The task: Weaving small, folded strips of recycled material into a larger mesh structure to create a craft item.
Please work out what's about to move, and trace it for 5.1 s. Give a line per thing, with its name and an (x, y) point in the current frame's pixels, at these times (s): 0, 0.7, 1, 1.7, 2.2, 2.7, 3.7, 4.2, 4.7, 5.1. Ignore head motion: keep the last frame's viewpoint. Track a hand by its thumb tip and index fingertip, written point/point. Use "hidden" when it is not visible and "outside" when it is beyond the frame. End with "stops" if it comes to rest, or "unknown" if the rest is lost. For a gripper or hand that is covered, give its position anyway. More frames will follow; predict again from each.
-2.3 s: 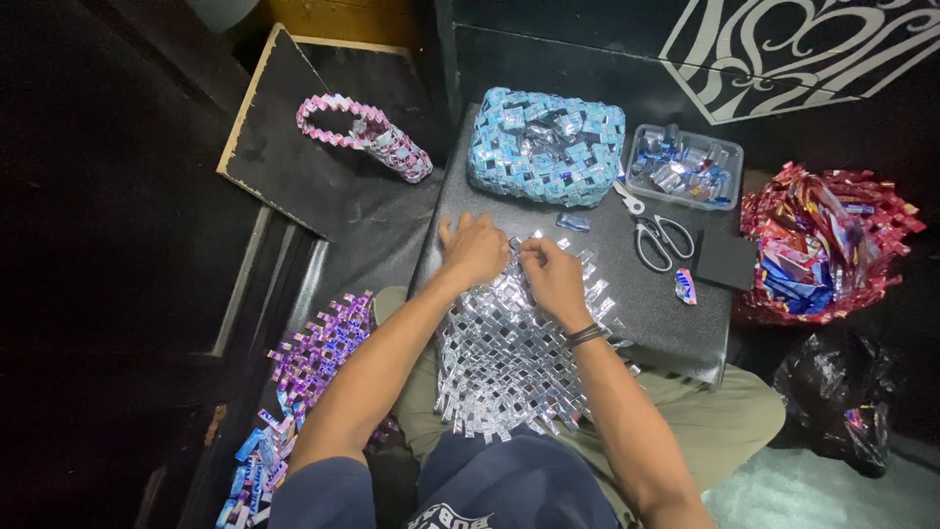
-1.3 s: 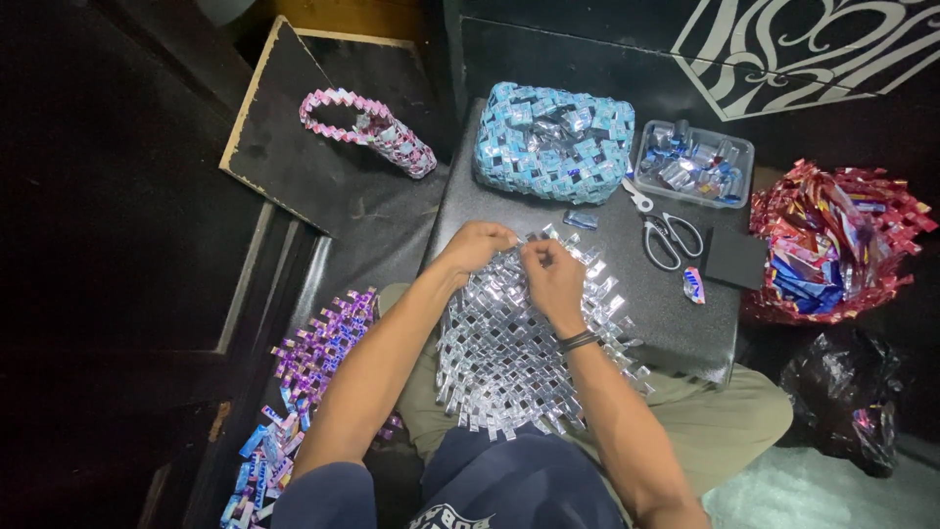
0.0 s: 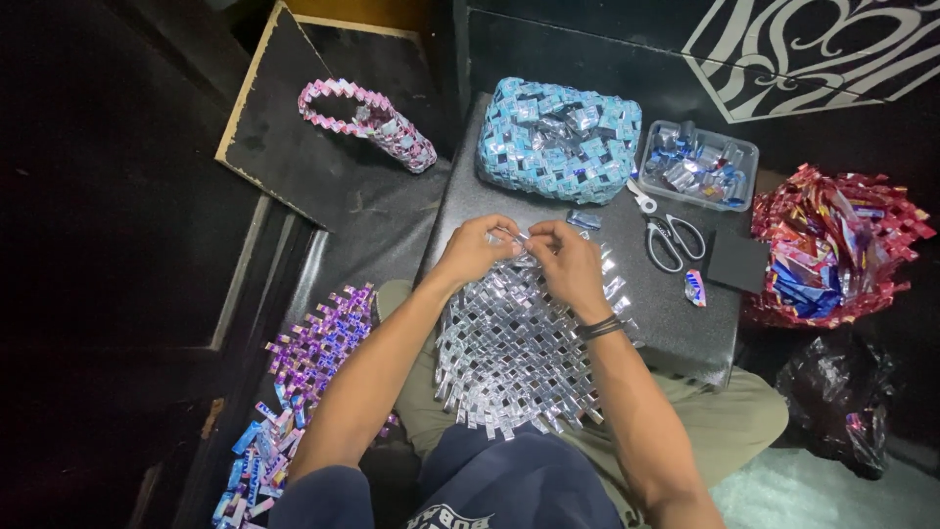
left hand: (516, 252)/(517, 236) (514, 256)/(515, 242) (519, 257)/(522, 245) (521, 257)/(528, 254) (514, 254)/(523, 252) (513, 255)/(515, 239) (515, 239)/(521, 236) stops
right hand: (527, 247)/(532, 235) (531, 256)/(532, 247) (531, 253)/(531, 247) (542, 253)/(534, 250) (536, 256)/(532, 250) (532, 253)/(529, 230) (534, 266)/(539, 259) (542, 249)/(547, 243) (546, 259)/(548, 252) (538, 254)/(546, 245)

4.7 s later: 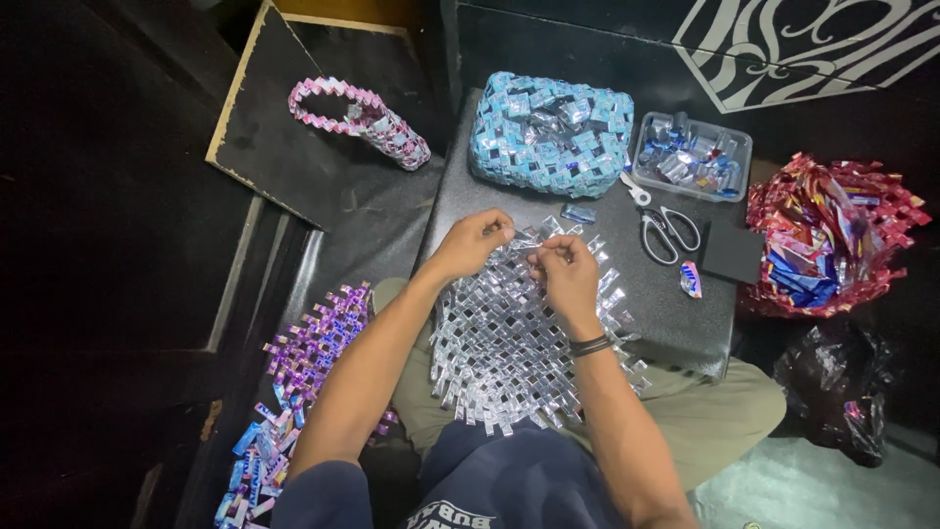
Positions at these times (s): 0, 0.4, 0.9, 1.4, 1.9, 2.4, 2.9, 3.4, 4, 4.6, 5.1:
left hand: (510, 235)/(514, 231) (514, 238)/(519, 229) (515, 229)/(517, 234) (510, 236)/(516, 239) (509, 235)/(514, 236) (511, 237)/(514, 237) (515, 242)/(517, 235) (512, 251)/(512, 231) (507, 256)/(505, 220) stops
right hand: (543, 254)/(545, 247) (535, 249)/(542, 240) (525, 252)/(527, 248) (518, 255)/(535, 248) (517, 255)/(533, 253) (519, 253)/(534, 251) (521, 248)/(536, 248) (526, 248)/(529, 230) (521, 247)/(526, 241) (524, 248)/(532, 237) (531, 247)/(532, 239)

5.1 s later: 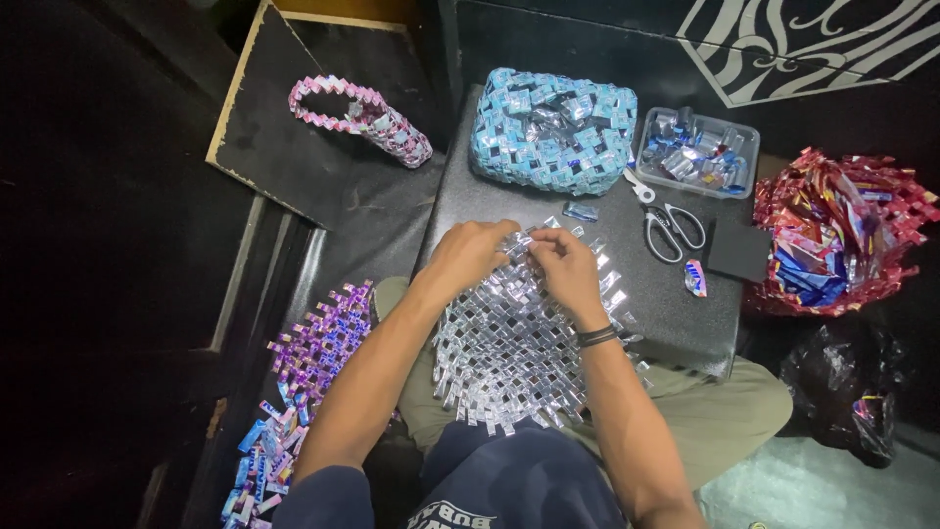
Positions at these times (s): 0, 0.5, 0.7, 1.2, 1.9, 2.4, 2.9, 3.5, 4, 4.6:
silver woven mesh: (527, 331) (528, 330) (528, 330) (523, 332) (518, 336) (532, 331) (618, 315) (640, 334) (640, 329) (635, 326)
left hand: (501, 260)/(513, 232) (507, 256)/(506, 244) (508, 256)/(508, 243) (512, 256)/(517, 227) (507, 244)/(521, 226) (511, 247)/(517, 238) (509, 244)/(520, 226) (525, 282)/(530, 276) (530, 284)/(533, 275) (524, 273)/(527, 271)
right hand: (532, 247)/(532, 239) (528, 253)/(538, 242) (527, 253)/(536, 245) (522, 252)/(527, 251) (528, 248)/(533, 230) (596, 308)/(613, 302) (698, 250)/(703, 221) (596, 249)/(600, 240) (545, 288)/(547, 286) (541, 287)/(542, 291)

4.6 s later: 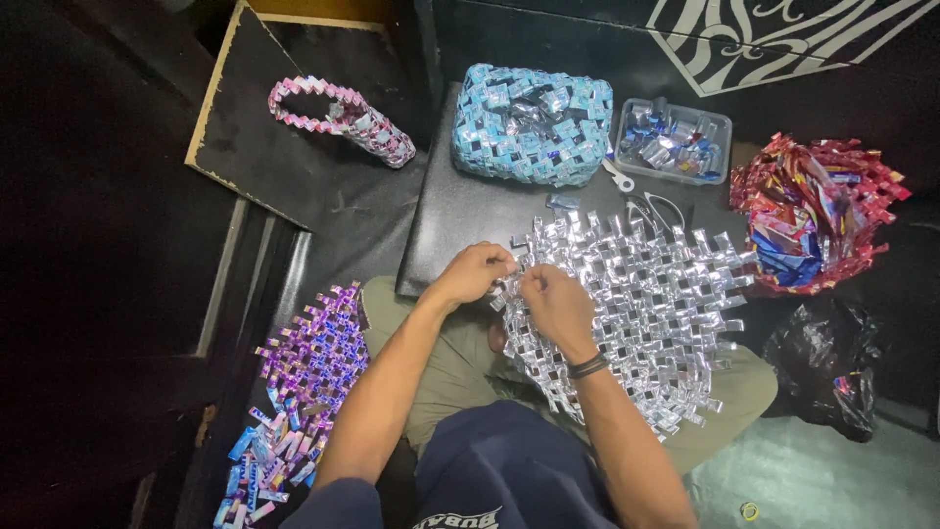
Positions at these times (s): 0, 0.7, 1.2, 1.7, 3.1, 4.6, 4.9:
silver woven mesh: (621, 317) (622, 317) (623, 317) (617, 320) (611, 321) (524, 320) (528, 321)
small pink and blue candy wrapper: hidden hidden hidden hidden hidden (669, 267) (694, 219)
left hand: (510, 269)/(513, 267) (513, 268)/(516, 264) (511, 272)/(516, 261) (506, 259)/(512, 254) (513, 244)/(513, 252) (457, 237)/(471, 231) (462, 228)/(479, 225)
right hand: (527, 282)/(528, 286) (529, 284)/(529, 281) (523, 292)/(531, 269) (515, 284)/(533, 277) (519, 287)/(528, 273) (668, 271)/(675, 265) (692, 235)/(713, 205)

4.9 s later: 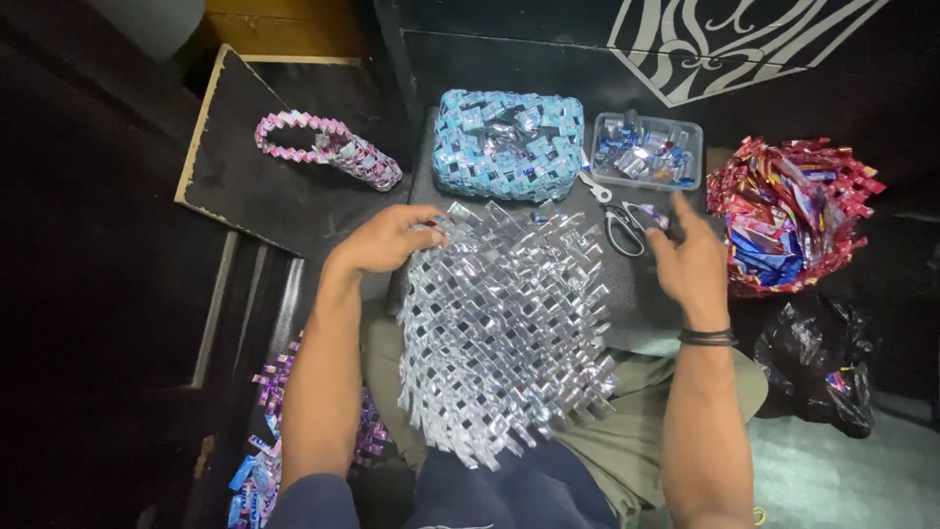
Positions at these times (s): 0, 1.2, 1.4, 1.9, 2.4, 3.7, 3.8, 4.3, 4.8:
silver woven mesh: (504, 326) (491, 362) (492, 360) (489, 361) (485, 365) stops
small pink and blue candy wrapper: (655, 219) (621, 225) stops
left hand: (435, 240)/(451, 237) (481, 244)/(487, 242) (483, 238)/(490, 238) (473, 237)/(477, 236) (470, 240)/(471, 242) (472, 259)/(481, 251) (473, 259)/(484, 248) (466, 255)/(472, 255) (457, 247)/(466, 255)
right hand: (655, 234)/(672, 205) (509, 259)/(513, 254) (510, 255)/(509, 250) (507, 248)/(504, 248) (504, 251)/(500, 251) (480, 277)/(477, 240) (480, 276)/(477, 240) (494, 267)/(488, 257) (499, 247)/(494, 246)

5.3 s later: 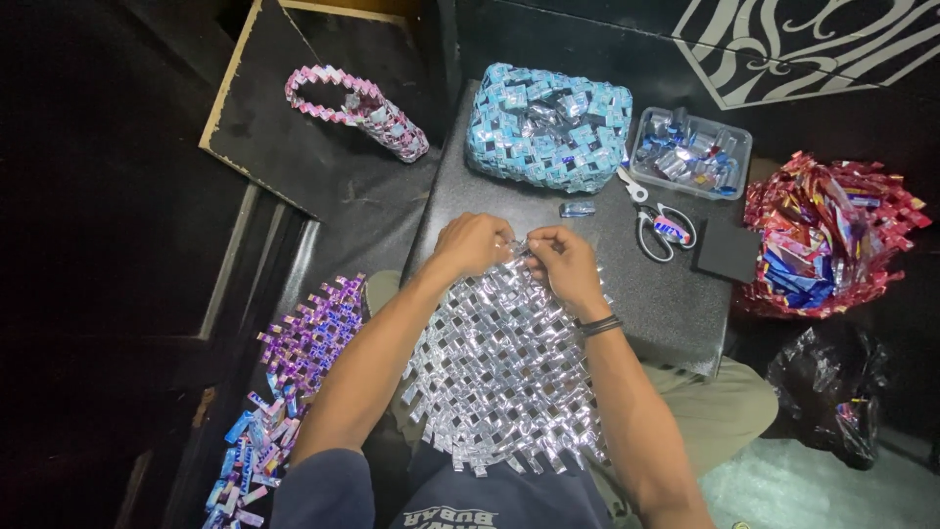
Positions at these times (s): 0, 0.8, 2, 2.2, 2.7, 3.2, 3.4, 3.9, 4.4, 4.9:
silver woven mesh: (505, 360) (508, 356) (505, 356) (502, 359) (499, 360) (506, 347) (507, 349) (513, 352) (523, 353) (535, 337)
left hand: (505, 253)/(508, 242) (509, 243)/(514, 245) (512, 252)/(503, 236) (504, 257)/(507, 247) (495, 246)/(501, 242) (467, 273)/(460, 239) (496, 255)/(498, 231) (497, 254)/(508, 255) (526, 264)/(537, 257) (467, 235)/(463, 213)
right hand: (534, 245)/(531, 239) (518, 257)/(520, 248) (532, 244)/(529, 243) (528, 251)/(527, 245) (533, 260)/(540, 239) (499, 294)/(501, 269) (487, 299)/(498, 263) (477, 312)/(504, 265) (499, 317)/(527, 273) (514, 300)/(543, 258)

